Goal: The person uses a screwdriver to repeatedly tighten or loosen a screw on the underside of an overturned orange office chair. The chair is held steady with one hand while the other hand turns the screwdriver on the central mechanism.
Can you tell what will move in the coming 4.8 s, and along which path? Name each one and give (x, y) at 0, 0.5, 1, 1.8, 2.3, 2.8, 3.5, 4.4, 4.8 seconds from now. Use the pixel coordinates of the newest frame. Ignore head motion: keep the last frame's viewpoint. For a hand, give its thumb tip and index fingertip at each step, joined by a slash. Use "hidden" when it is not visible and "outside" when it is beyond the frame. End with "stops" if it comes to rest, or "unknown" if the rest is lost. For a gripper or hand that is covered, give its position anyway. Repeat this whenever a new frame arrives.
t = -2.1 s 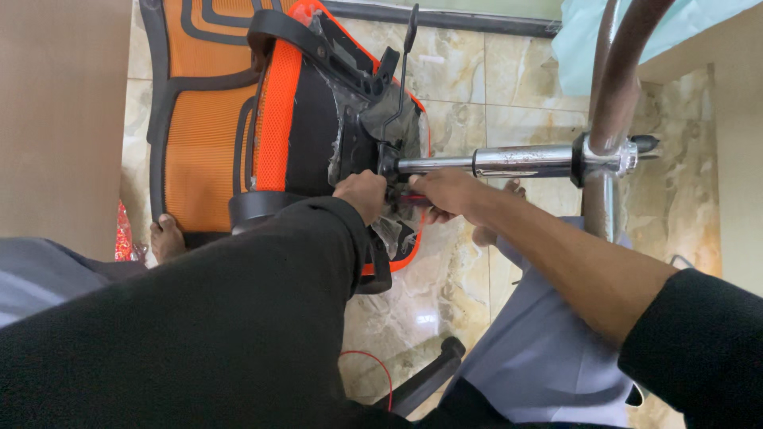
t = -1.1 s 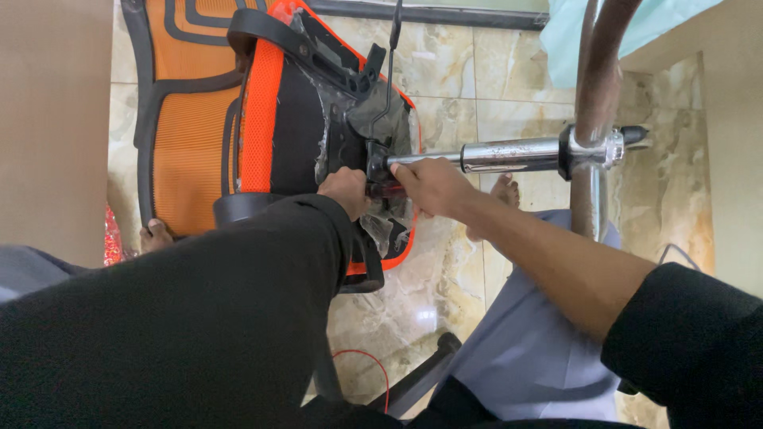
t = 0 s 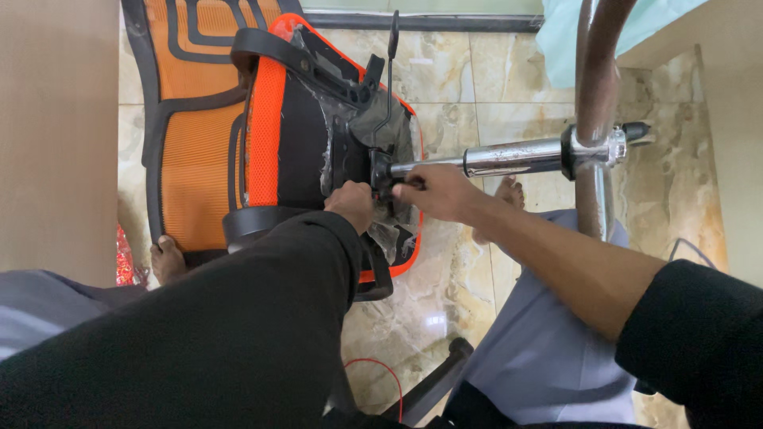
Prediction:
right hand: (403, 195)/(416, 190) (404, 196)/(414, 192) (420, 193)/(426, 207) (417, 197)/(424, 188) (418, 187)/(425, 182) (415, 182)/(425, 197) (410, 201)/(409, 180) (402, 199)/(403, 172) (396, 195)/(403, 177)

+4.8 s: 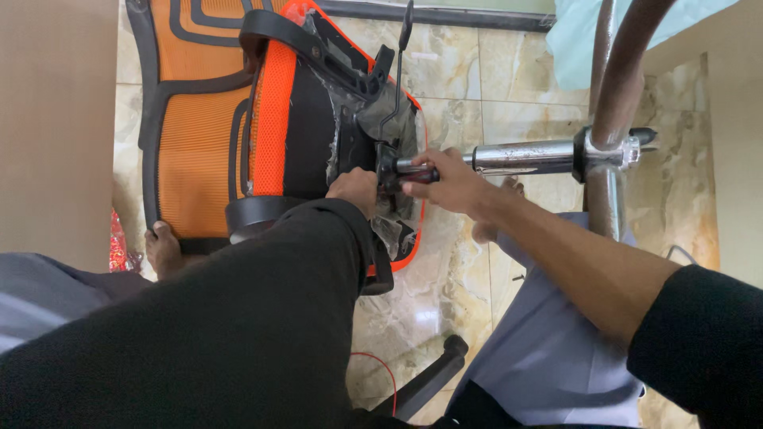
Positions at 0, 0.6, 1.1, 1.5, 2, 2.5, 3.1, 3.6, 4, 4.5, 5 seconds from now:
red and black screwdriver: (403, 179) (401, 180) (403, 183) (406, 196) (397, 194) (391, 190) (397, 191) (387, 193) stops
right hand: (405, 185)/(413, 167) (419, 187)/(412, 169) (419, 195)/(416, 175) (423, 207)/(428, 208) (405, 190)/(410, 204) (404, 204)/(399, 181) (408, 208)/(406, 187) (401, 196)/(410, 194) (402, 196)/(406, 204) (401, 201)/(399, 183) (398, 192)/(404, 197)

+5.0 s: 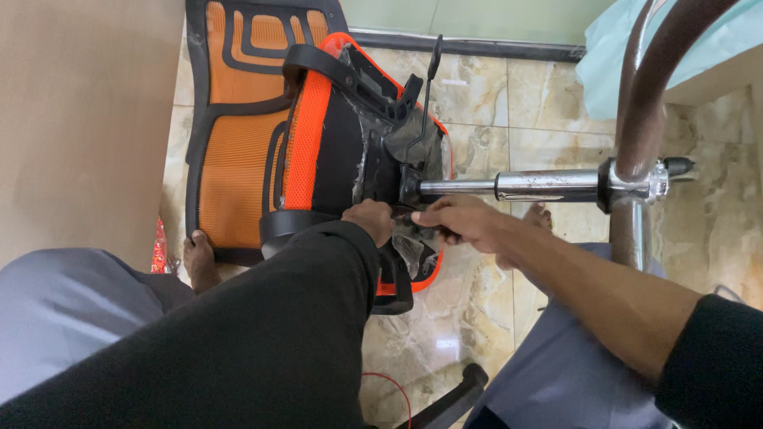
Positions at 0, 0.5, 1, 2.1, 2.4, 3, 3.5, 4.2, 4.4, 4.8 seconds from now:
left hand: (392, 221)/(383, 219) (391, 221)/(383, 221) (392, 223)/(383, 220) (379, 232)/(381, 223) (380, 234)/(381, 224) (381, 233)/(379, 216) (379, 235)/(380, 221) (375, 236)/(376, 227) (373, 237)/(378, 224) (372, 244)/(380, 223)
right hand: (420, 218)/(425, 222) (420, 212)/(423, 226) (419, 229)/(417, 215) (419, 219)/(429, 230) (427, 233)/(423, 216) (420, 216)/(430, 227) (414, 230)/(423, 227) (409, 223)/(425, 239) (410, 224)/(428, 239) (415, 231)/(424, 220)

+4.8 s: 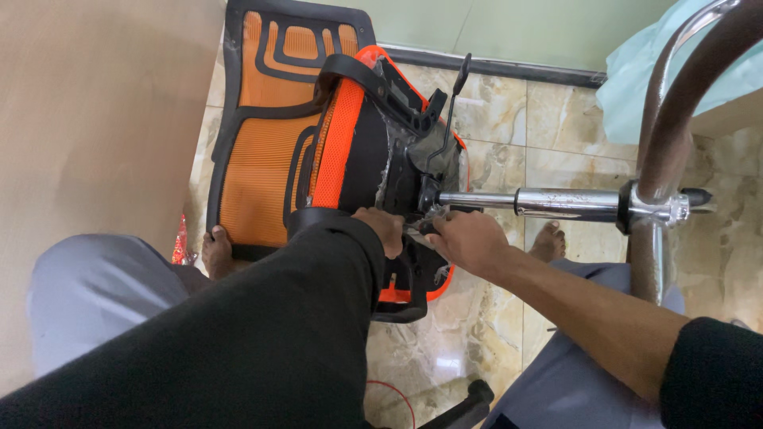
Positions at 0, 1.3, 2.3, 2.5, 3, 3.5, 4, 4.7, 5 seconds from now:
red and black screwdriver: (424, 226) (464, 236) (441, 230) (443, 230) (447, 189) (431, 165) (437, 169) stops
orange and black office chair: (386, 184) (395, 203) (387, 241) (384, 247) (388, 255) (395, 253) (395, 254) (387, 251) (394, 252)
left hand: (387, 248)/(395, 229) (390, 236)/(386, 213) (390, 314)/(397, 287) (380, 357)/(386, 307) (372, 209)/(370, 189) (381, 187)/(380, 169) (382, 173)/(385, 169) (379, 181)/(384, 171) (375, 177)/(378, 169)
right hand: (431, 238)/(440, 228) (472, 250)/(483, 250) (453, 249)/(462, 231) (453, 247)/(461, 229) (458, 204)/(462, 179) (444, 181)/(442, 158) (456, 181)/(448, 162) (448, 186)/(443, 168) (449, 183)/(443, 169)

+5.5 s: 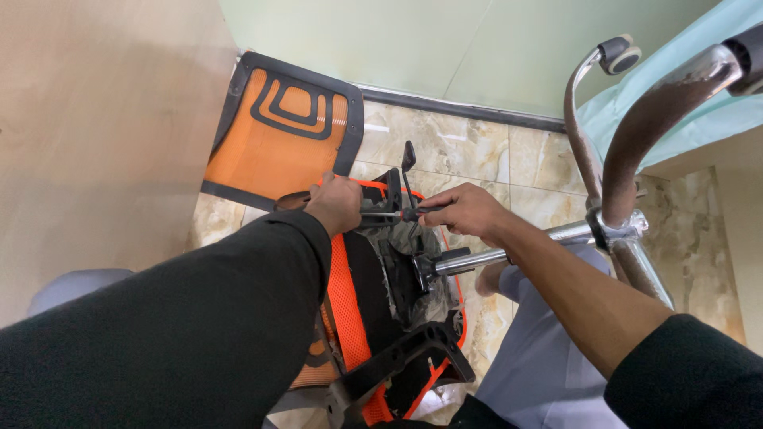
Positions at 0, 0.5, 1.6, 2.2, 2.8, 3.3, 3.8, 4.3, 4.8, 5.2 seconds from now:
red and black screwdriver: (408, 214) (406, 215) (398, 215) (420, 223) (429, 253) (407, 253) (401, 240) stops
orange and black office chair: (381, 282) (382, 280) (380, 287) (369, 277) (361, 278) stops
left hand: (350, 212)/(350, 201) (355, 220)/(357, 204) (346, 231)/(352, 210) (339, 243)/(345, 227) (325, 279)/(332, 267) (331, 271)/(335, 260) (344, 279)/(346, 267) (341, 285)/(347, 261) (343, 281)/(347, 265) (340, 273)/(343, 267)
right hand: (424, 223)/(418, 214) (423, 219)/(418, 217) (411, 228)/(409, 213) (428, 239)/(425, 221) (444, 267)/(435, 246) (421, 265)/(415, 248) (417, 251)/(408, 234) stops

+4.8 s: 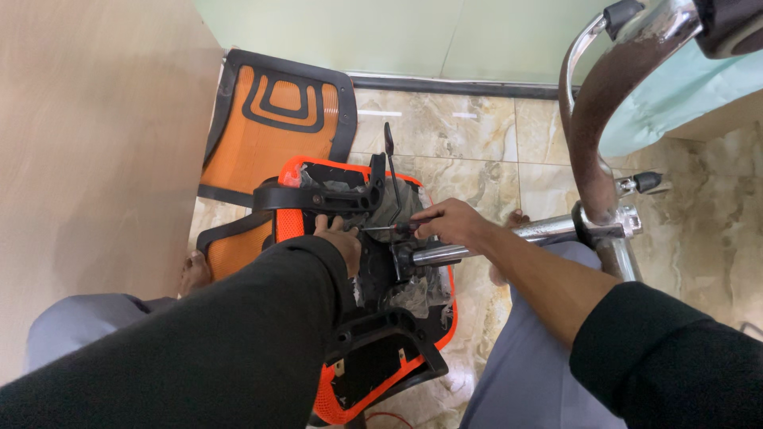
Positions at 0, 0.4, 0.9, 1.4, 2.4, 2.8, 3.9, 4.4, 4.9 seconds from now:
left hand: (345, 272)/(350, 256) (342, 265)/(346, 258) (408, 227)/(404, 217) (397, 234)/(402, 226) (377, 252)/(377, 241) (362, 255)/(363, 240) (362, 254)/(366, 233) (363, 252)/(362, 229) (365, 250)/(369, 226)
right hand: (420, 237)/(412, 225) (419, 238)/(409, 219) (416, 239)/(419, 238) (417, 243)/(425, 234) (413, 255)/(446, 245) (419, 256)/(444, 242) (421, 251)/(443, 247) (417, 259)/(439, 255) (415, 240)/(432, 227)

